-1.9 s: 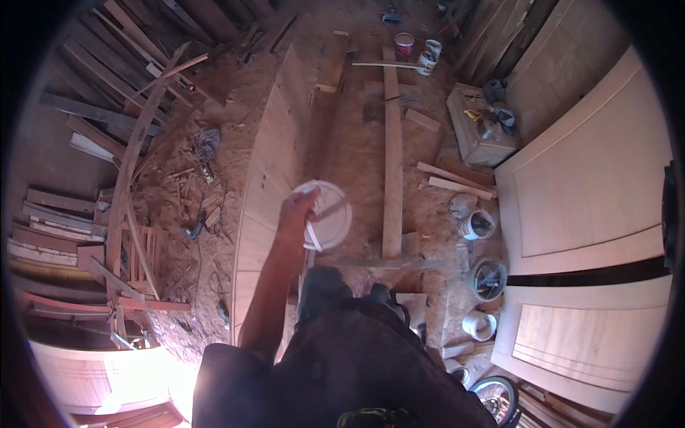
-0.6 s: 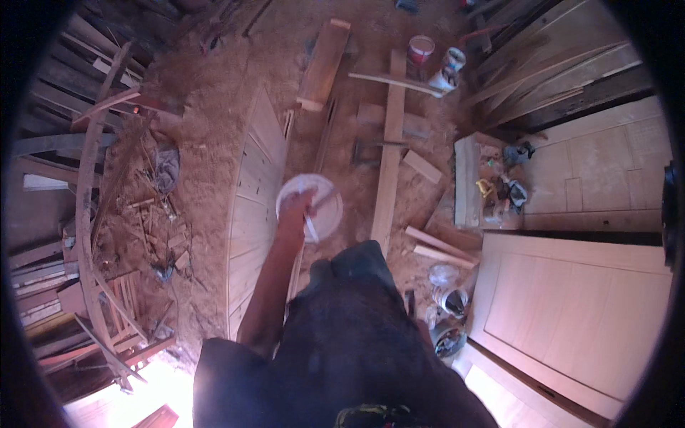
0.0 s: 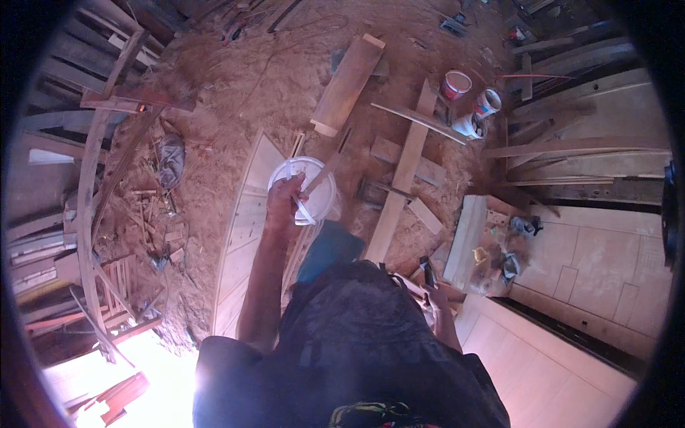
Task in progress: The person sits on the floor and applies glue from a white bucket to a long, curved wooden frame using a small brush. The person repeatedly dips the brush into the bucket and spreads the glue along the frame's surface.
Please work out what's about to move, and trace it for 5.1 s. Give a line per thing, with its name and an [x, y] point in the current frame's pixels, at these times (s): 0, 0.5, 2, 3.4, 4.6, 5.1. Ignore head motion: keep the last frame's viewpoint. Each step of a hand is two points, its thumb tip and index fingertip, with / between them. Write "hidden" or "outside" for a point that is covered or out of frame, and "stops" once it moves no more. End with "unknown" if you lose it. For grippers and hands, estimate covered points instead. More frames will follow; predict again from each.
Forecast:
white glue bucket: [304, 194] [310, 153] [301, 94] [310, 118] [314, 103] [314, 103]
round white bucket lid: [302, 190] [309, 150] [298, 92] [309, 117] [316, 101] [316, 101]
thin flat glue brush: [319, 179] [328, 137] [301, 87] [314, 112] [323, 96] [319, 76]
wide wooden board with tenon ends: [348, 85] [348, 85] [348, 85] [348, 70] [342, 62] [342, 62]
small wooden stool with dark strap: [415, 291] hidden [365, 141] stops
left hand: [297, 174]/[296, 183] [313, 138]/[313, 147] [288, 91]/[290, 95] [298, 121]/[298, 123] [302, 112]/[299, 115] [314, 120]/[303, 126]
right hand: [421, 283]/[424, 284] [434, 253]/[438, 254] [418, 145]/[422, 139] [371, 49]/[367, 54] [326, 92]/[319, 90] [326, 79]/[327, 79]

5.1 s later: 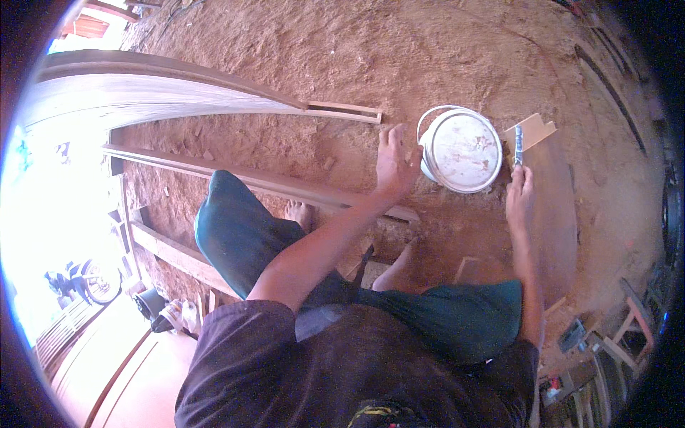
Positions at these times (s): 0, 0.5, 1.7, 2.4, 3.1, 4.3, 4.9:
round white bucket lid: [463, 150] [465, 149] [505, 191] [503, 247] [474, 273] stops
thin flat glue brush: [518, 150] [526, 143] [554, 217] [517, 282] hidden [455, 152] [477, 140]
left hand: [419, 146]/[402, 123] [449, 176]/[448, 150] [323, 117]/[320, 106] [336, 151]/[339, 138] [350, 198]/[361, 178] [344, 249]/[363, 215] [355, 263]/[364, 237]
right hand: [514, 166]/[513, 165] [501, 159]/[503, 155] [533, 224]/[537, 217] [501, 280]/[502, 277] [494, 305]/[500, 299] [462, 164]/[465, 156] [482, 158]/[480, 150]

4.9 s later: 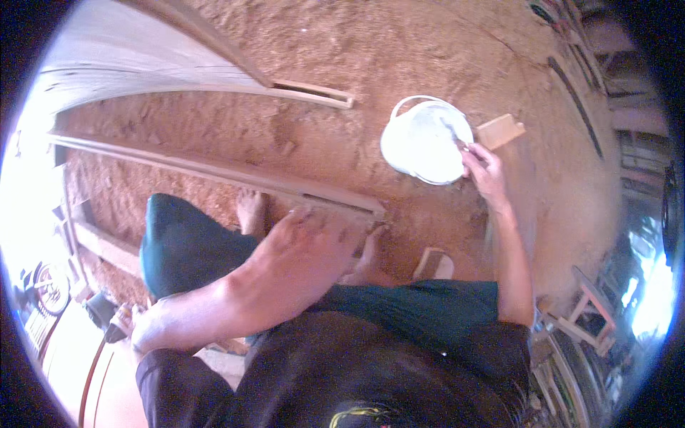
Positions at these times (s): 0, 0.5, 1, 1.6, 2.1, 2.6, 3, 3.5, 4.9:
thin flat glue brush: [454, 136] [393, 105] [346, 100] [301, 94] [311, 90] [439, 90] [411, 131] [417, 140] [305, 95]
left hand: [338, 264]/[346, 235] [340, 288]/[347, 243] [314, 281]/[318, 238] [325, 287]/[334, 235] [331, 292]/[337, 241] [310, 286]/[309, 232] [311, 271]/[312, 223] [312, 273]/[312, 224] [319, 252]/[315, 200]
right hand: [458, 153]/[455, 145] [412, 120]/[407, 116] [365, 106]/[366, 105] [316, 91]/[323, 89] [331, 91]/[335, 86] [461, 105]/[458, 97] [426, 135]/[425, 136] [431, 144]/[430, 143] [331, 101]/[333, 106]

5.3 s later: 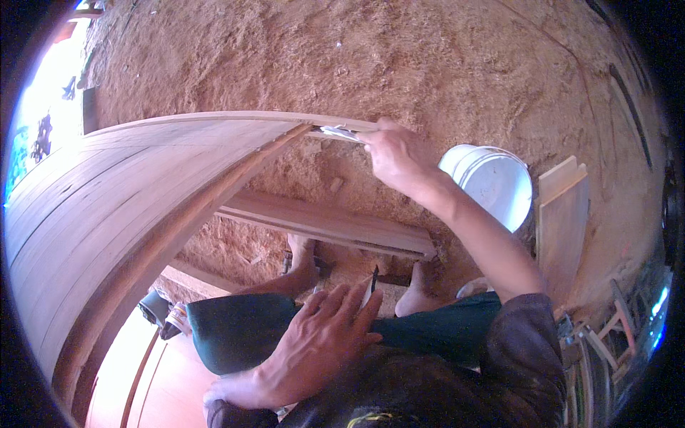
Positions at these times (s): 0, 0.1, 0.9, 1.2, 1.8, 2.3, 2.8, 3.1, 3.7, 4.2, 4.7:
thin flat glue brush: [341, 133] [336, 132] [333, 134] [386, 143] [385, 151] [364, 138] [383, 157] [329, 149] [507, 198] [462, 170] [464, 175]
left hand: [376, 339]/[375, 292] [376, 339]/[374, 292] [376, 351]/[375, 308] [377, 352]/[379, 309] [370, 358]/[371, 315] [365, 360]/[364, 318] [370, 360]/[370, 317] [366, 359]/[365, 318] [360, 344]/[369, 304] [368, 336]/[369, 296] [363, 343]/[375, 305]
right hand: [371, 143]/[360, 136] [366, 142]/[356, 136] [371, 142]/[368, 142] [411, 159]/[405, 153] [387, 181]/[390, 167] [363, 163]/[370, 149] [380, 184]/[385, 171] [335, 174]/[338, 158] [514, 208]/[513, 202] [475, 182]/[473, 179] [476, 186]/[471, 177]

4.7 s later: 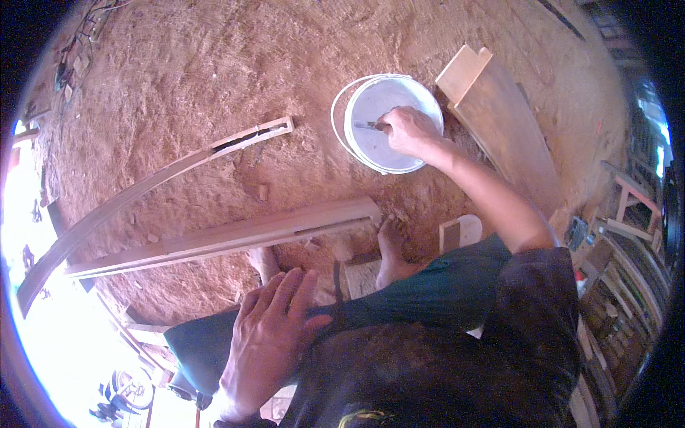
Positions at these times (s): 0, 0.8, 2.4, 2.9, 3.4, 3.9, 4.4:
thin flat glue brush: [372, 125] [347, 112] [280, 131] [264, 132] [286, 143] [284, 123] [290, 118]
left hand: [320, 323]/[308, 276] [328, 331]/[309, 280] [320, 349]/[295, 301] [309, 346]/[289, 298] stops
right hand: [388, 129]/[382, 125] [378, 129]/[367, 112] [298, 128]/[299, 127] [275, 128]/[277, 125] [298, 155]/[299, 153] [304, 117]/[304, 115] [308, 107]/[311, 104]

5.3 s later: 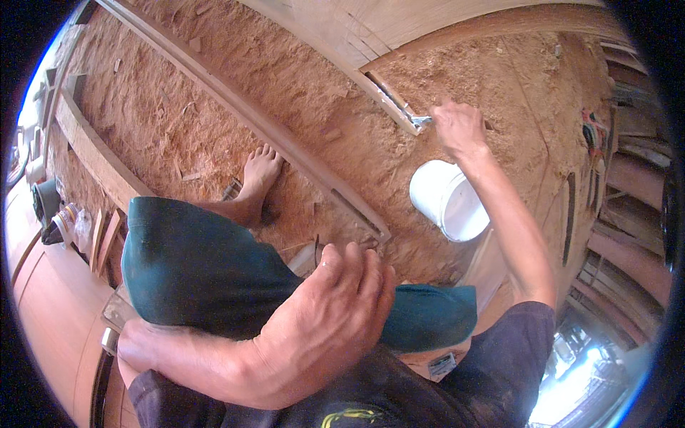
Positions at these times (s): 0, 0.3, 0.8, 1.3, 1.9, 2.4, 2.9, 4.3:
thin flat glue brush: [422, 120] [435, 102] [451, 136] [451, 181] [461, 196] [445, 157] [395, 110] [381, 96]
left hand: [361, 314]/[374, 266] [358, 315]/[371, 270] [350, 314]/[374, 266] [339, 280]/[360, 234] [350, 281]/[373, 239] [369, 294]/[394, 245] [366, 297]/[388, 244] [358, 291]/[379, 231]
right hand: [439, 117]/[439, 119] [457, 115]/[451, 110] [470, 158]/[466, 152] [459, 190]/[458, 188] [466, 208]/[464, 205] [447, 190]/[445, 177] [402, 128]/[399, 130] [396, 104]/[394, 108]

